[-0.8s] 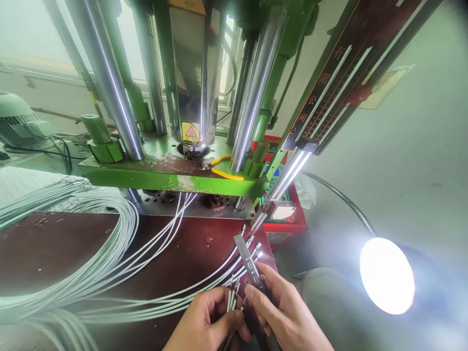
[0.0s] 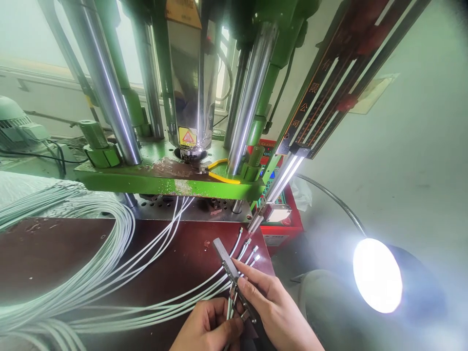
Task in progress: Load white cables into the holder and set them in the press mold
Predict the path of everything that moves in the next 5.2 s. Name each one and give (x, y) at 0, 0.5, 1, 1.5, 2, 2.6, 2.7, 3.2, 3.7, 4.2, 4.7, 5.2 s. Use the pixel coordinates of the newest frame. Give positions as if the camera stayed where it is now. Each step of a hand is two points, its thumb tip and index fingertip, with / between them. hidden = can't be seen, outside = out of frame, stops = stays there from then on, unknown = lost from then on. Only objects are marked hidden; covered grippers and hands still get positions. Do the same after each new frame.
bunch of white cables with metal tips: (230, 310) (230, 310) (231, 303) (224, 303) (220, 300) (217, 291) (215, 291) (197, 292) (211, 297) (215, 301) (210, 300) (220, 310)
left hand: (250, 314)/(241, 337) (252, 315)/(244, 335) (239, 304)/(237, 315) (241, 300)/(236, 317) (242, 299)/(237, 314) (228, 284)/(227, 317) (227, 286)/(231, 294) (200, 261)/(216, 266) (216, 274)/(225, 295) (236, 283)/(227, 307) (237, 284)/(222, 307) (238, 289)/(222, 310)
right hand: (238, 274)/(229, 257) (234, 281)/(222, 264) (244, 276)/(230, 264) (242, 273)/(228, 261) (234, 275)/(222, 258) (239, 282)/(226, 266) (241, 277)/(229, 264) (245, 273)/(232, 259) (245, 274)/(230, 259) (244, 271)/(232, 255) (241, 277)/(229, 260) (240, 280)/(228, 262)

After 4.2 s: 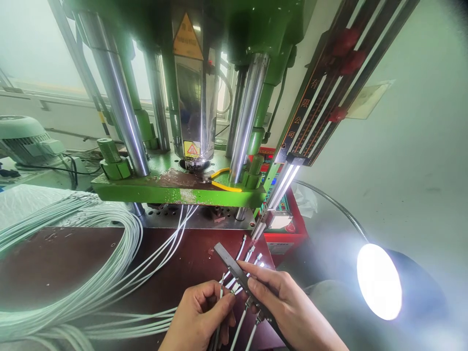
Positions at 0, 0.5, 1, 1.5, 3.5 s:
gray metal cable holder bar: (239, 275) (236, 278) (234, 282) (240, 276) (212, 250)
bunch of white cables with metal tips: (220, 307) (215, 306) (225, 316) (233, 313) (216, 277)
left hand: (239, 289)/(231, 314) (240, 289)/(226, 314) (242, 295)/(227, 317) (222, 282)/(221, 275) (192, 273)/(193, 285)
right hand: (247, 277)/(235, 262) (244, 282)/(233, 266) (243, 286)/(232, 269) (249, 282)/(237, 266) (223, 257)/(215, 256)

